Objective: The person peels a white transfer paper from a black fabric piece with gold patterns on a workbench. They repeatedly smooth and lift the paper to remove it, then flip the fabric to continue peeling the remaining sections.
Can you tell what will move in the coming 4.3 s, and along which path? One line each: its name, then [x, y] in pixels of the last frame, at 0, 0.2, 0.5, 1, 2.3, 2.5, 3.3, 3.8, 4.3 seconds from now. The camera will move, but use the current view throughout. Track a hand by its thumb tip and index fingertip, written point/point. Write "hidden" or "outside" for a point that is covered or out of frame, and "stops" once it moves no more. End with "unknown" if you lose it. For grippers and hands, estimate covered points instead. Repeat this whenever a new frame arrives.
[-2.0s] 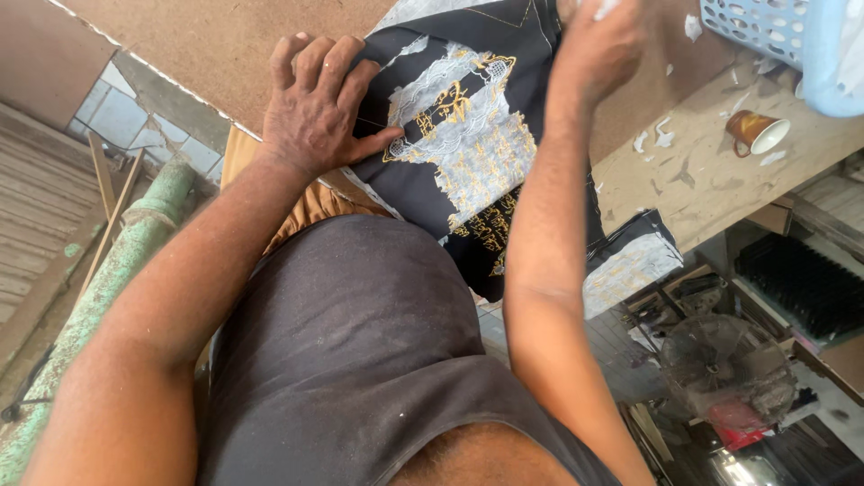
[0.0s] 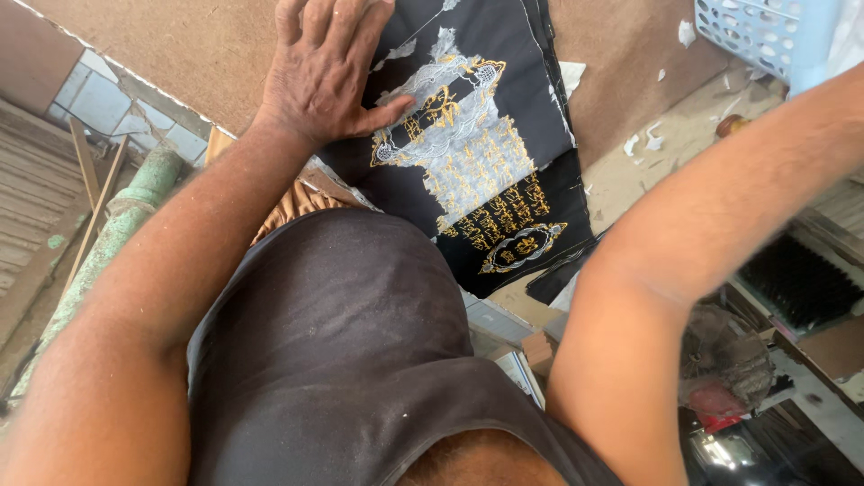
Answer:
black fabric piece with gold embroidery: [459, 124] [450, 131] [439, 134] [455, 137] [456, 125] [464, 120] [473, 113] [496, 152] [485, 144]
left hand: [406, 108]/[376, 11] [410, 115]/[368, 2] [414, 123]/outside [410, 121]/outside [403, 117]/outside [407, 114]/[403, 16] [424, 99]/[427, 3] [488, 439]/[504, 412] outside

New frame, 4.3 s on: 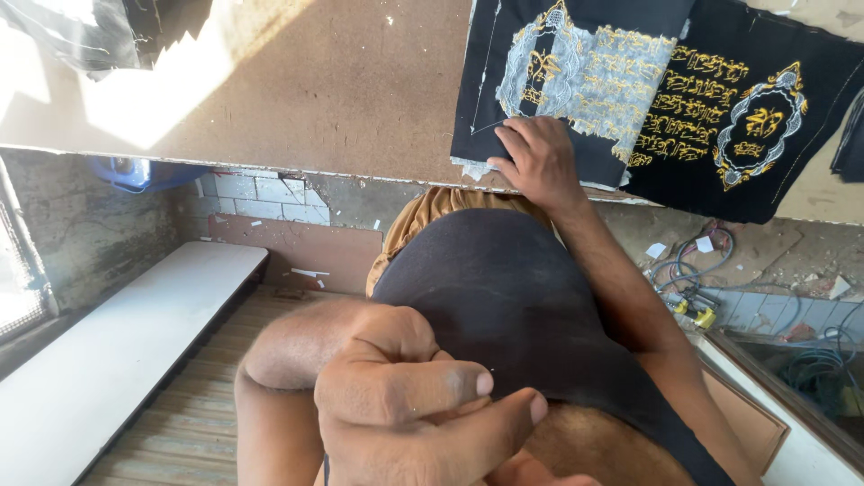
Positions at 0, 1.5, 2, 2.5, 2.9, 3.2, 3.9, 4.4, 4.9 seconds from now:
black fabric piece with gold embroidery: [574, 78] [769, 27] hidden hidden hidden hidden hidden hidden hidden
black fabric piece with gold embroidery: hidden [637, 53] [636, 47] [597, 54] [563, 58] [549, 51] [533, 39] [539, 42] [549, 47]
torn white paper piece: hidden hidden hidden hidden hidden hidden [474, 112] [461, 107] [501, 82]
left hand: [567, 455]/[521, 415] [714, 114]/[757, 41] [683, 133]/[695, 85] [616, 107]/[627, 77] [444, 99]/[456, 76] [427, 107]/[435, 76] [440, 125]/[428, 99] [462, 134]/[432, 72] [460, 139]/[432, 61]
right hand: [493, 166]/[504, 136] [756, 120]/[744, 76] [833, 135]/[835, 130] [831, 139]/outside [543, 154]/[555, 123] [475, 148]/[480, 126] [478, 128]/[500, 127] [461, 120]/[462, 107] [509, 53]/[520, 59]

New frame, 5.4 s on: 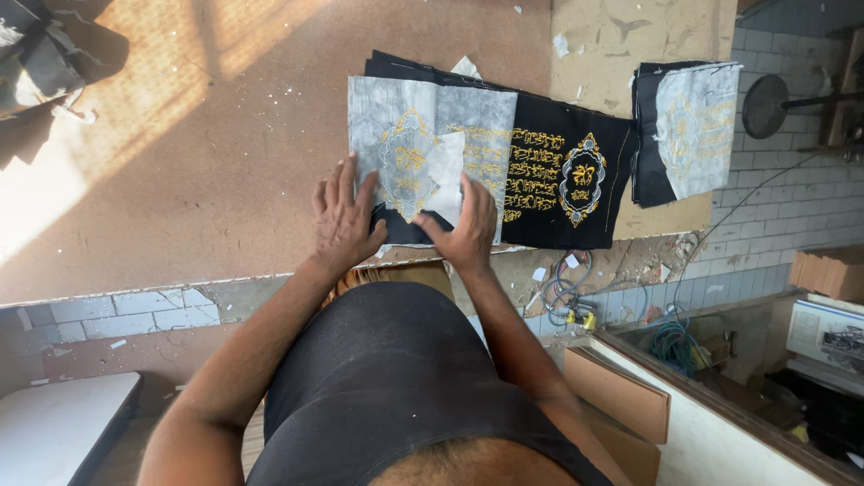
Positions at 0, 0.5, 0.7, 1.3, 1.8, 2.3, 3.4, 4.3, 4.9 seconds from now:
black fabric piece with gold embroidery: [432, 162] [453, 164] [451, 164] [445, 165] [443, 151] [427, 145] [433, 137] [435, 141] [424, 146]
torn white paper piece: [444, 173] [500, 159] [566, 169] [537, 254] [473, 205] hidden hidden hidden hidden
white transfer paper sheet: [429, 135] [429, 135] [429, 135] [429, 135] [429, 135] [440, 119] [442, 117] [446, 115] [440, 103]
left hand: [384, 226]/[371, 173] [443, 223]/[430, 166] [443, 222]/[428, 166] [440, 221]/[428, 168] [398, 247]/[392, 231] [402, 229]/[390, 230] stops
right hand: [421, 213]/[463, 174] [520, 185]/[520, 182] [551, 185]/[556, 185] [537, 276]/[542, 277] [446, 205]/[455, 176] [390, 177]/[392, 174] [391, 207]/[379, 184] [381, 198]/[373, 186] [369, 130]/[377, 124]

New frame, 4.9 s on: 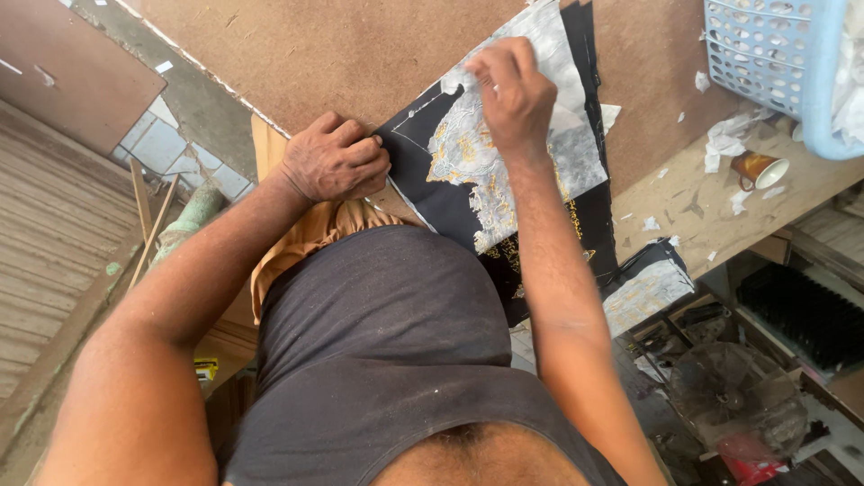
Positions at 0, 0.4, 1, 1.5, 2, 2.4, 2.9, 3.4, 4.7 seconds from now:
black fabric piece with gold embroidery: [493, 132] [504, 132] [515, 130] [514, 137] [513, 139] [524, 138] [516, 144] [523, 141] [523, 151]
white transfer paper sheet: [533, 94] [543, 100] [548, 98] [576, 100] [572, 94] [544, 129] [582, 132] [579, 114] [581, 132]
left hand: [388, 170]/[379, 155] [431, 144]/[411, 123] [431, 142]/[422, 114] [428, 142]/[421, 114] [434, 142]/[428, 98] [438, 145]/[420, 97] [439, 144]/[419, 101] [440, 143]/[423, 101] [541, 155]/[565, 53]
right hand: [464, 56]/[475, 59] [495, 50]/[500, 54] [464, 80]/[478, 85] [564, 41]/[579, 42] [597, 67]/[597, 47] [444, 72]/[463, 93] [525, 52]/[560, 46] [668, 28]/[679, 39] [590, 127]/[612, 132]

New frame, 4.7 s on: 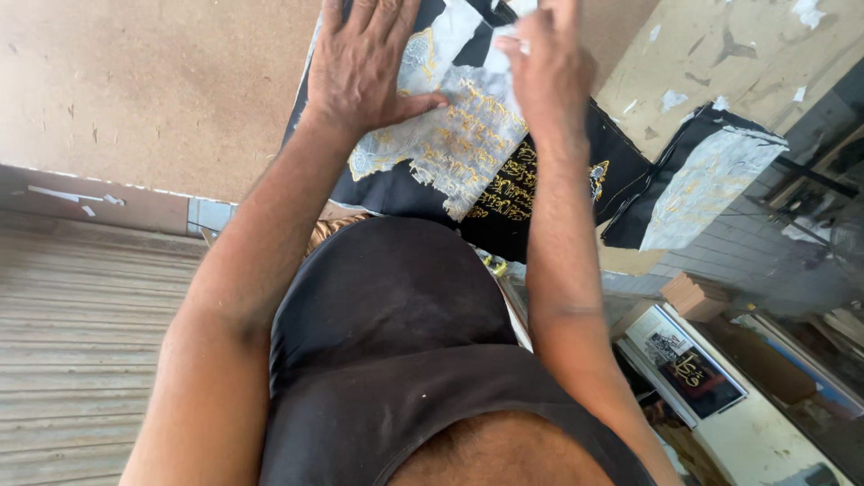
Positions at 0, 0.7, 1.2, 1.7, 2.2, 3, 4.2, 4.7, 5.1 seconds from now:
black fabric piece with gold embroidery: [425, 115] [446, 121] [444, 117] [444, 124] [440, 127] [448, 125] [434, 121] stops
white transfer paper sheet: [506, 47] [537, 100] [647, 139] [582, 111] [576, 147] [620, 100] [587, 53] [532, 86] [540, 80]
right hand: [500, 44]/[527, 37] [465, 93]/[490, 83] [640, 119]/[650, 112] [588, 103]/[594, 110] [508, 89]/[532, 75] [613, 26]/[624, 22] [603, 8]/[611, 12] outside/[509, 2] [447, 19]/[473, 2]

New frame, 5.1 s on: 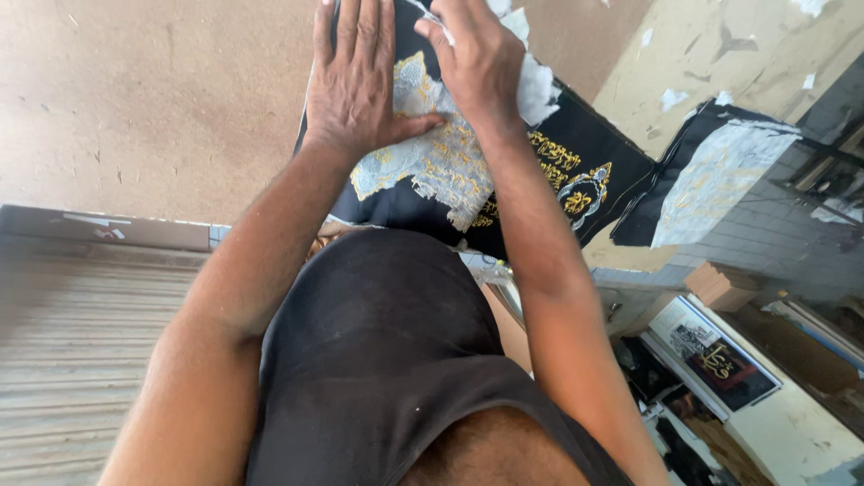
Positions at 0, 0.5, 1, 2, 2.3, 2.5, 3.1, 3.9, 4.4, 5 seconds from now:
black fabric piece with gold embroidery: [429, 132] [419, 131] [415, 140] [410, 143] [412, 143] [416, 138] [420, 132] stops
left hand: [444, 123]/outside [435, 126]/outside [430, 135]/outside [435, 115]/[421, 21] [432, 125]/[392, 17] [436, 123]/[389, 14] [434, 119]/[388, 8] [436, 113]/outside stops
right hand: [431, 27]/[457, 8] [773, 7]/[818, 3] [510, 32]/[531, 19] [469, 71]/[491, 64] [519, 56]/[524, 53] [444, 55]/[462, 46] [502, 25]/[505, 20] outside/[513, 6] [408, 14]/[437, 4] outside

